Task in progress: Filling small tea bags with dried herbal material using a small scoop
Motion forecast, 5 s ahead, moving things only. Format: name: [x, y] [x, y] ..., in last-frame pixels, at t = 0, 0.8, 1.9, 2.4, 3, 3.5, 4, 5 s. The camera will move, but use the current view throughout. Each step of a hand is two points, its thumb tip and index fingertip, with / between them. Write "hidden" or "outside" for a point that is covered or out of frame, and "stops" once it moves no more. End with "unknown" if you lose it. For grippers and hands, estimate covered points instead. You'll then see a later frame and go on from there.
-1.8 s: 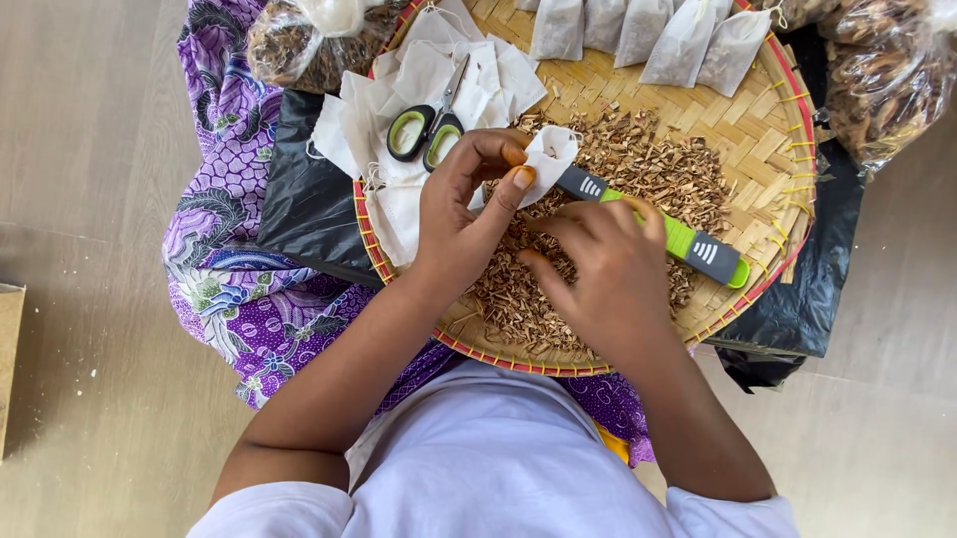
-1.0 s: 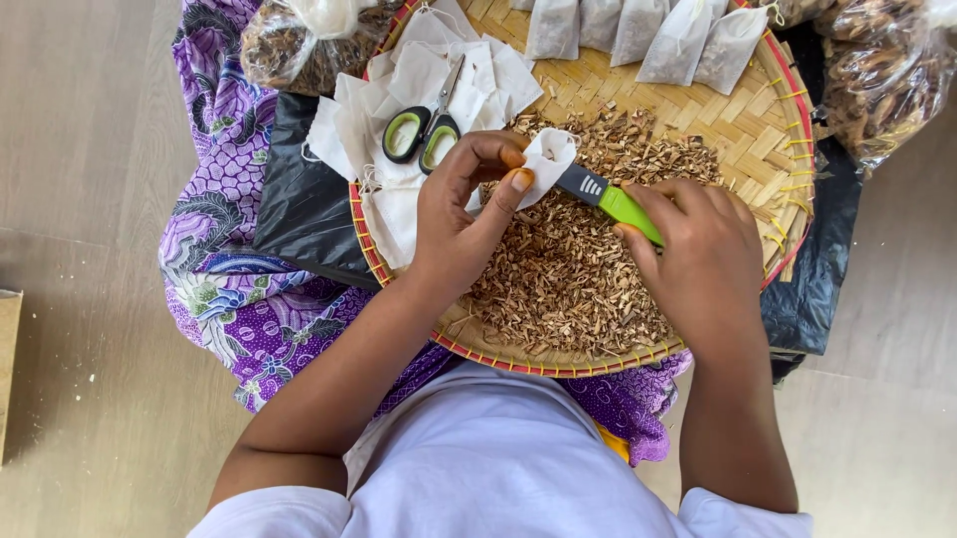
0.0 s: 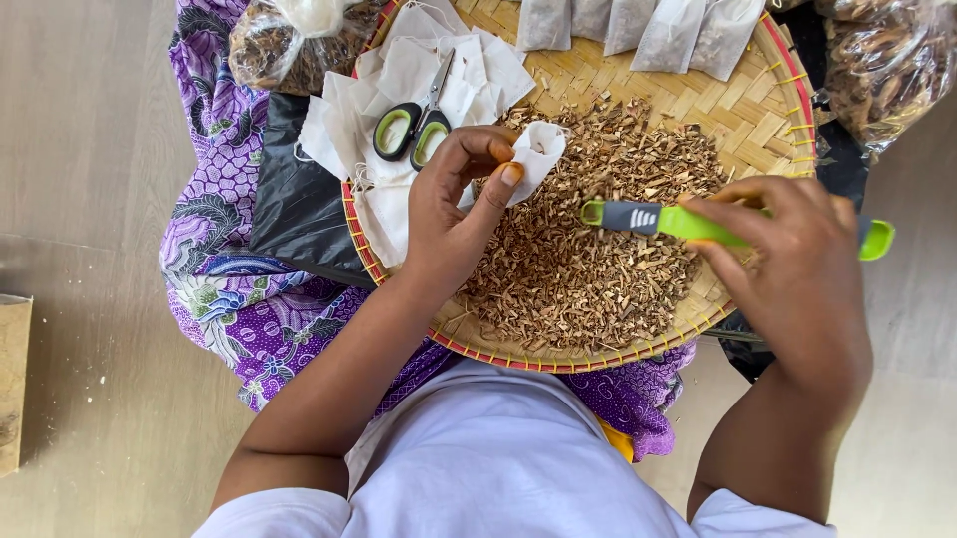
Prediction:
green and gray measuring scoop: [733, 227] [719, 224] [766, 205] [659, 220] [643, 202] stops
small white drawstring tea bag: [534, 157] [543, 164] [557, 190] [568, 206] [546, 204] [521, 215] [536, 221] [567, 207]
left hand: [513, 168]/[509, 161] [521, 173]/[518, 165] [539, 188]/[537, 181] [545, 203]/[543, 194] [566, 223]/[565, 160] [558, 214]/[552, 203] [572, 214]/[584, 199] [583, 170]/[587, 169]
right hand: [690, 244]/[689, 200] [689, 248]/[686, 192] [723, 175]/[735, 186] [615, 236]/[621, 172] [571, 208]/[572, 204] [612, 205]/[611, 199] [615, 196]/[616, 182] [615, 186]/[618, 165]

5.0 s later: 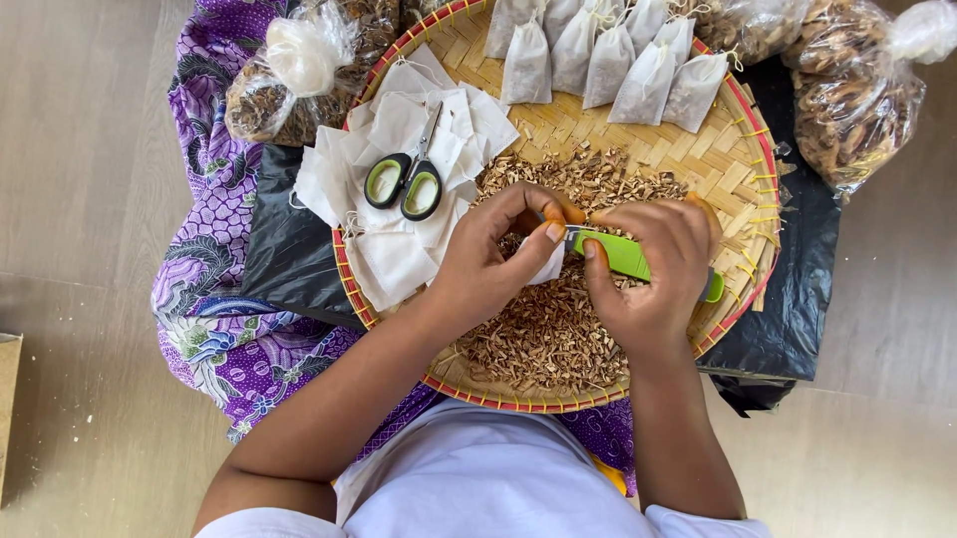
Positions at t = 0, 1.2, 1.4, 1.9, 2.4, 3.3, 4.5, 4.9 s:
small white drawstring tea bag: [547, 260] [553, 258] [557, 260] [556, 254] [561, 262] [558, 258] [580, 247] [564, 268]
left hand: [562, 226]/[566, 225] [558, 221]/[564, 210] [563, 220]/[570, 209] [561, 217]/[566, 208] [567, 227]/[556, 220] [579, 253]/[577, 244] [571, 240]/[561, 227] [580, 243]/[576, 231]
right hand: [593, 240]/[596, 220] [608, 239]/[611, 216] [592, 241]/[598, 212] [592, 235]/[594, 229] [603, 242]/[612, 246] [613, 240]/[619, 242] [608, 238]/[607, 238] [593, 242]/[612, 253]

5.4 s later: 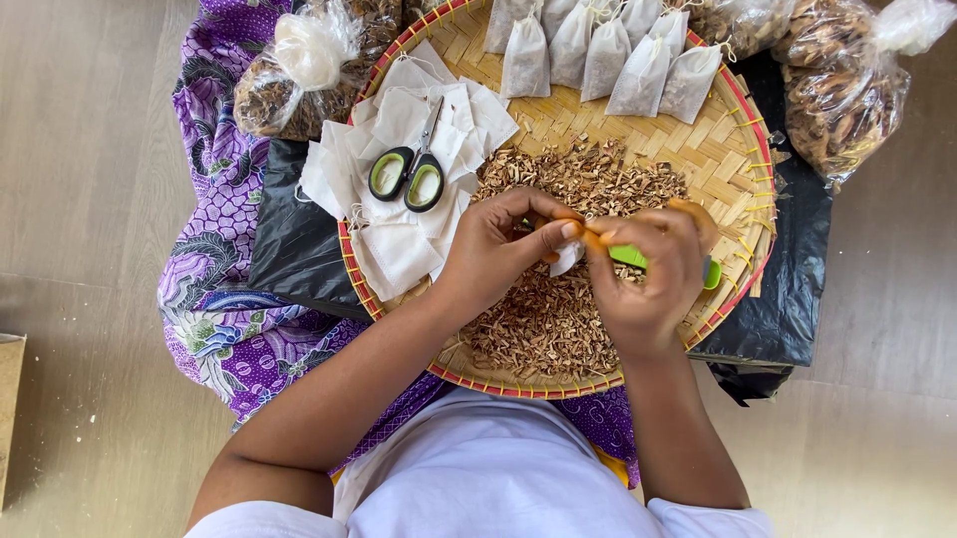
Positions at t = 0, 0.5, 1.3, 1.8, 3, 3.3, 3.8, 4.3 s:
small white drawstring tea bag: [567, 257] [569, 239] [573, 250] [568, 246] [569, 254] [565, 261] [566, 218] [562, 246]
left hand: [574, 229]/[573, 218] [570, 215]/[569, 165] [587, 236]/[584, 209] [571, 222]/[578, 214] [570, 229]/[569, 222] [573, 234]/[576, 223] [533, 189]/[534, 186] [551, 206]/[551, 196]
right hand: [589, 223]/[608, 233] [598, 221]/[617, 197] [594, 223]/[604, 242] [592, 222]/[621, 219] [597, 237]/[618, 233] [594, 234]/[621, 231] [606, 230]/[625, 216] [583, 235]/[579, 222]

